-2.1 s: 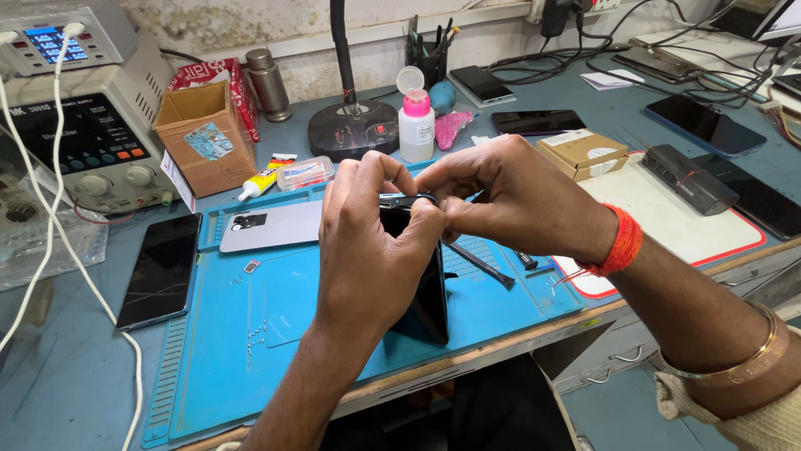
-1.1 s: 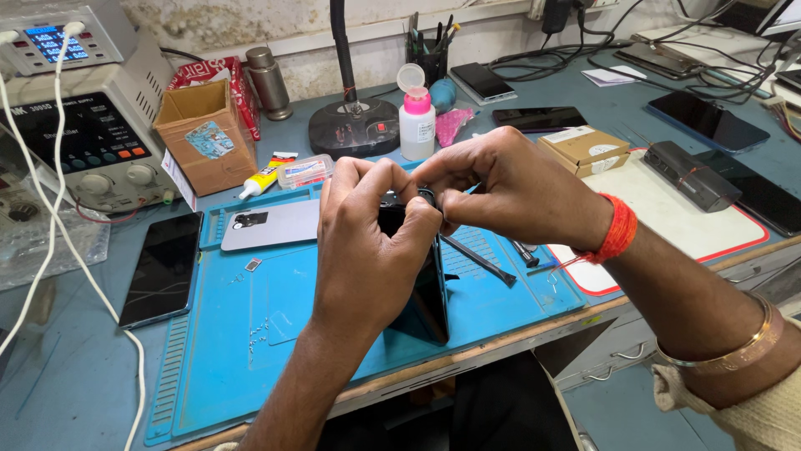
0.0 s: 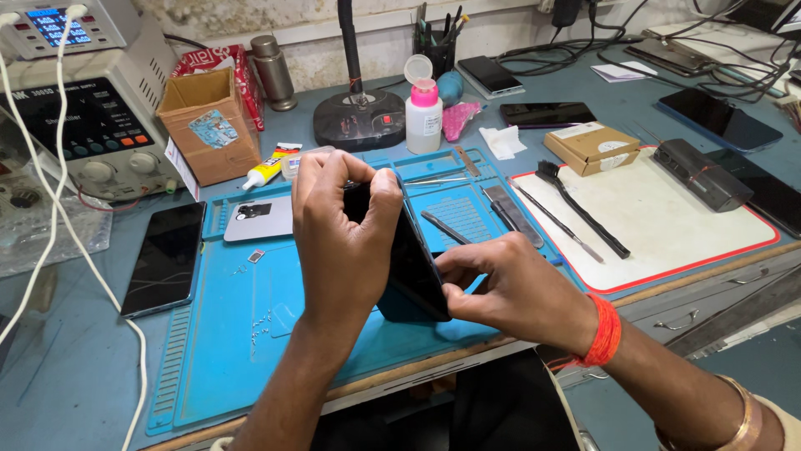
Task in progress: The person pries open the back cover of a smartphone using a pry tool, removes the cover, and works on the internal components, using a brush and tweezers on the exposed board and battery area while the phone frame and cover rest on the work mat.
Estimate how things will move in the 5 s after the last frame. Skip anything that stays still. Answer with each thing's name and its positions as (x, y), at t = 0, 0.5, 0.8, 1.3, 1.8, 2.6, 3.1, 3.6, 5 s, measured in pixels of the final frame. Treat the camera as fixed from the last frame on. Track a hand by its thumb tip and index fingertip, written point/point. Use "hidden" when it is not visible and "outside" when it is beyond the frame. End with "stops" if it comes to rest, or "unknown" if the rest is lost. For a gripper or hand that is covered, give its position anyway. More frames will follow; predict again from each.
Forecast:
smartphone body with screen and battery: (405, 257) (404, 257) (403, 259) (395, 260) (393, 259) (349, 261) (356, 265) (353, 260) (342, 263)
light blue phone mid-frame: (422, 244) (423, 247) (421, 245) (415, 243) (413, 240) (359, 242) (363, 245) (360, 240) (345, 235)
left hand: (387, 174)/(368, 191) (398, 187)/(368, 199) (390, 187)/(362, 203) (382, 189)/(354, 205) (381, 191)/(369, 190) (302, 190)/(286, 197) (308, 193)/(289, 202) (307, 190)/(288, 194) (283, 194)/(277, 199)
right hand: (444, 293)/(433, 277) (448, 290)/(435, 274) (447, 290)/(432, 274) (444, 292)/(429, 276) (445, 291)/(426, 274) (432, 305)/(418, 299) (431, 307)/(413, 292) (435, 301)/(411, 280) (424, 298)/(403, 268)

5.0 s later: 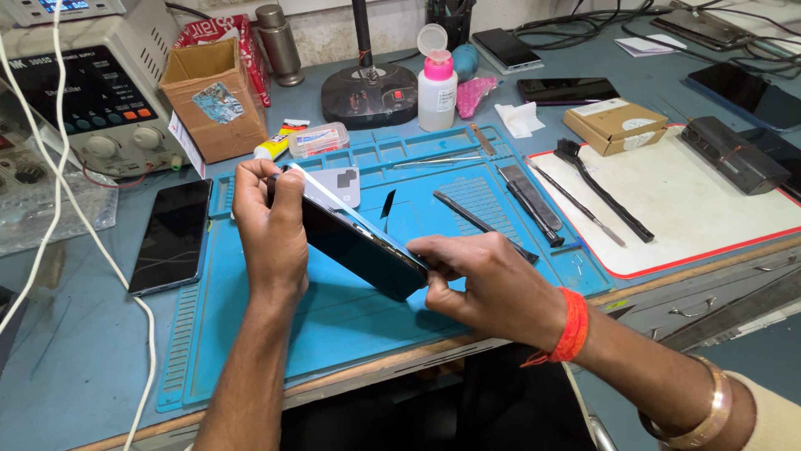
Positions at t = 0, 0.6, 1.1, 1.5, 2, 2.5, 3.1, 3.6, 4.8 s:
smartphone body with screen and battery: (350, 244) (348, 246) (346, 249) (347, 249) (340, 261) (347, 254) (351, 253) (352, 251) (341, 248)
light blue phone mid-frame: (354, 215) (357, 215) (356, 218) (358, 218) (344, 246) (354, 248) (357, 248) (359, 246) (344, 248)
left hand: (291, 172)/(284, 177) (289, 171)/(282, 175) (280, 179)/(271, 183) (281, 186)/(269, 180) (275, 201)/(267, 161) (274, 178)/(312, 154) (291, 177)/(319, 158) (289, 177)/(319, 156) (252, 176)/(317, 155)
right hand: (434, 281)/(413, 250) (438, 271)/(411, 244) (439, 272)/(413, 245) (443, 268)/(418, 243) (428, 313)/(409, 283) (429, 291)/(421, 289) (451, 263)/(432, 272) (451, 275)/(440, 283) (424, 310)/(412, 271)

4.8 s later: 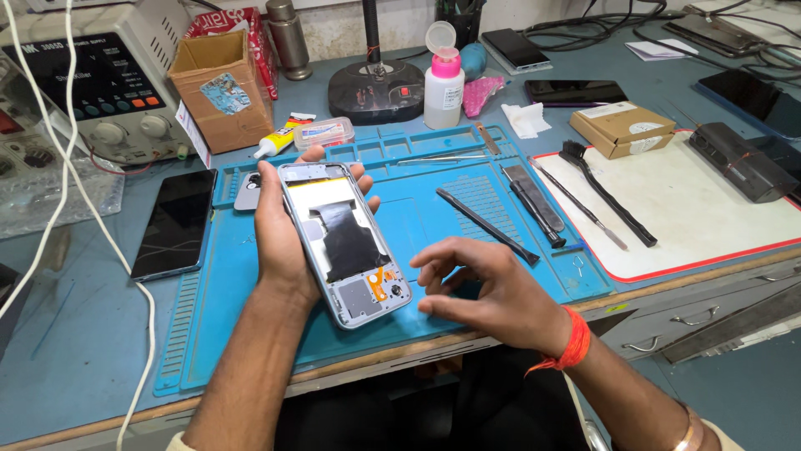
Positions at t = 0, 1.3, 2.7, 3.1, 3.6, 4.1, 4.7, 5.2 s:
smartphone body with screen and battery: (343, 243) (409, 208) (393, 214) (391, 216) (393, 216) (396, 218) (400, 223) (411, 217)
light blue phone mid-frame: (345, 243) (444, 202) (409, 207) (407, 205) (408, 202) (423, 216) (431, 224) (446, 220)
left hand: (257, 167)/(322, 149) (329, 184)/(318, 144) (388, 175)/(349, 139) (386, 172)/(348, 145) (387, 174)/(354, 147) (393, 196)/(357, 142) (415, 194)/(361, 151) (436, 195)/(377, 147)
right hand: (424, 307)/(413, 267) (403, 178)/(407, 144) (429, 253)/(411, 207) (424, 229)/(404, 188) (423, 221)/(406, 185) (396, 203)/(348, 135) (385, 179)/(356, 148) (417, 164)/(392, 145)

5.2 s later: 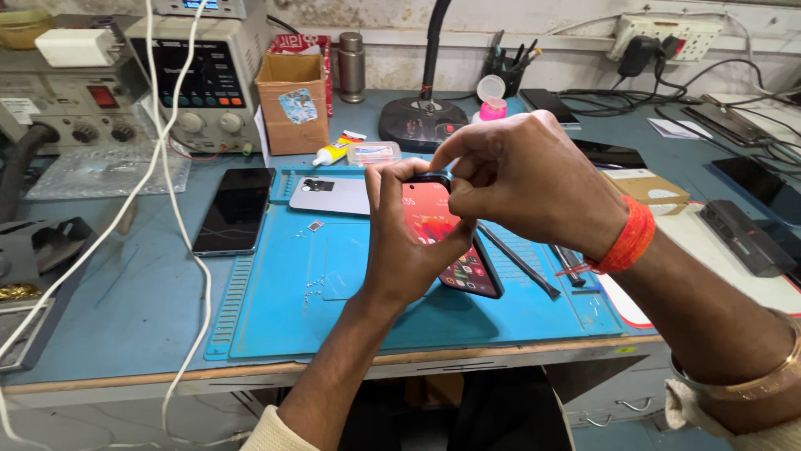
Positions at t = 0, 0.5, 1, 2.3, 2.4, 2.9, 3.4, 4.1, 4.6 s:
smartphone body with screen and battery: (448, 238) (455, 236) (456, 240) (438, 234) (439, 235) (440, 236) (439, 237) (445, 242) (436, 250)
light blue phone mid-frame: (479, 246) (485, 246) (484, 246) (456, 222) (456, 223) (459, 226) (458, 226) (469, 235) (459, 226)
left hand: (471, 222)/(427, 172) (472, 210)/(445, 171) (463, 203)/(445, 172) (434, 186)/(408, 170) (433, 186)/(407, 170) (435, 188)/(412, 170) (434, 188)/(411, 172) (446, 197)/(425, 177) (425, 207)/(411, 172)
right hand: (465, 191)/(444, 171) (474, 189)/(457, 167) (479, 185)/(459, 166) (465, 254)/(461, 220) (464, 256)/(460, 224) (470, 260)/(464, 223) (469, 253)/(467, 222) (484, 186)/(473, 171) (450, 166)/(438, 149)

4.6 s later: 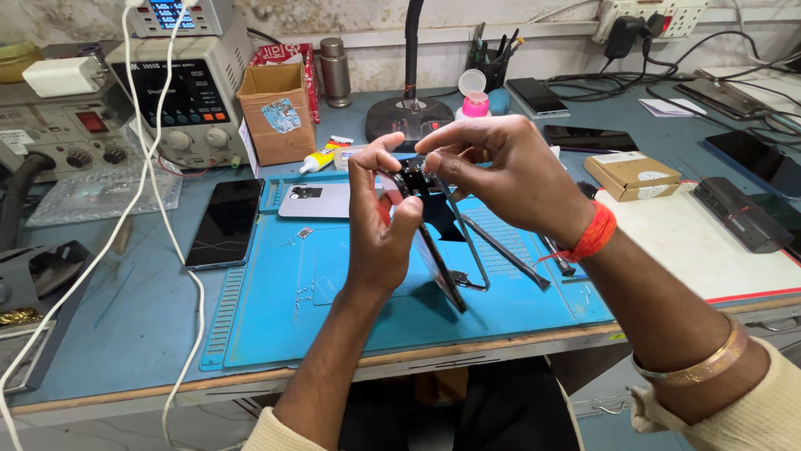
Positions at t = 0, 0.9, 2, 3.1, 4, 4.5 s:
smartphone body with screen and battery: (425, 248) (396, 240) (408, 250) (411, 252) (412, 244) (417, 285)
light blue phone mid-frame: (446, 223) (453, 203) (513, 162) (561, 148) (531, 156) (517, 160)
left hand: (412, 206)/(395, 173) (325, 175)/(367, 150) (341, 183)/(382, 180) (348, 190)/(379, 186) (341, 224)/(340, 205) (353, 269)/(320, 249)
right hand: (432, 164)/(419, 148) (475, 237)/(469, 204) (516, 209)/(526, 181) (560, 199)/(581, 171) (541, 201)/(557, 176) (530, 202)/(544, 176)

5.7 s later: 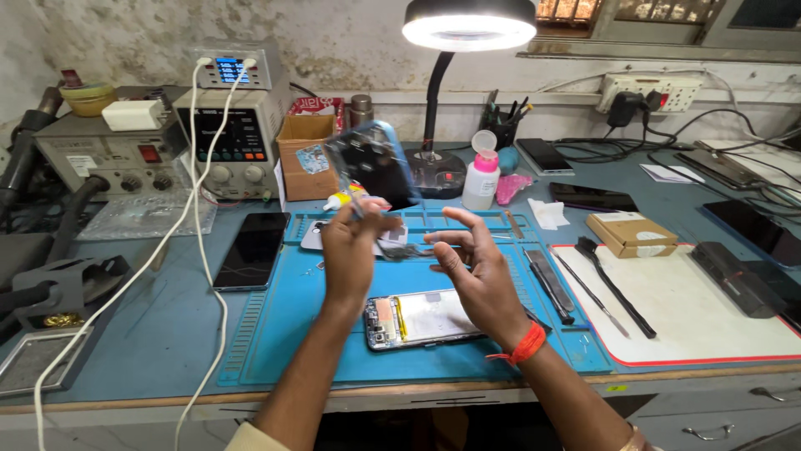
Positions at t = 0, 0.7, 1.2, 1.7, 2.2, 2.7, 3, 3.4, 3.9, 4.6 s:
light blue phone mid-frame: (386, 190) (369, 194) (371, 196) (369, 194) (408, 178) (397, 188) (384, 189) (419, 197) (391, 197) (426, 244)
left hand: (375, 204)/(387, 205) (353, 202)/(364, 197) (356, 206)/(365, 200) (354, 204)/(367, 203) (397, 220)/(370, 195) (403, 226)/(408, 202) (385, 221)/(406, 198) (424, 260)/(420, 209) (398, 228)/(398, 205) (424, 251)/(426, 224)
right hand: (435, 252)/(440, 222) (407, 308)/(397, 305) (390, 318)/(401, 307) (423, 263)/(424, 246) (444, 234)/(440, 235) (416, 276)/(418, 253) (414, 270)/(419, 249) (427, 251)/(428, 263) (439, 240)/(433, 251) (422, 269)/(408, 276)

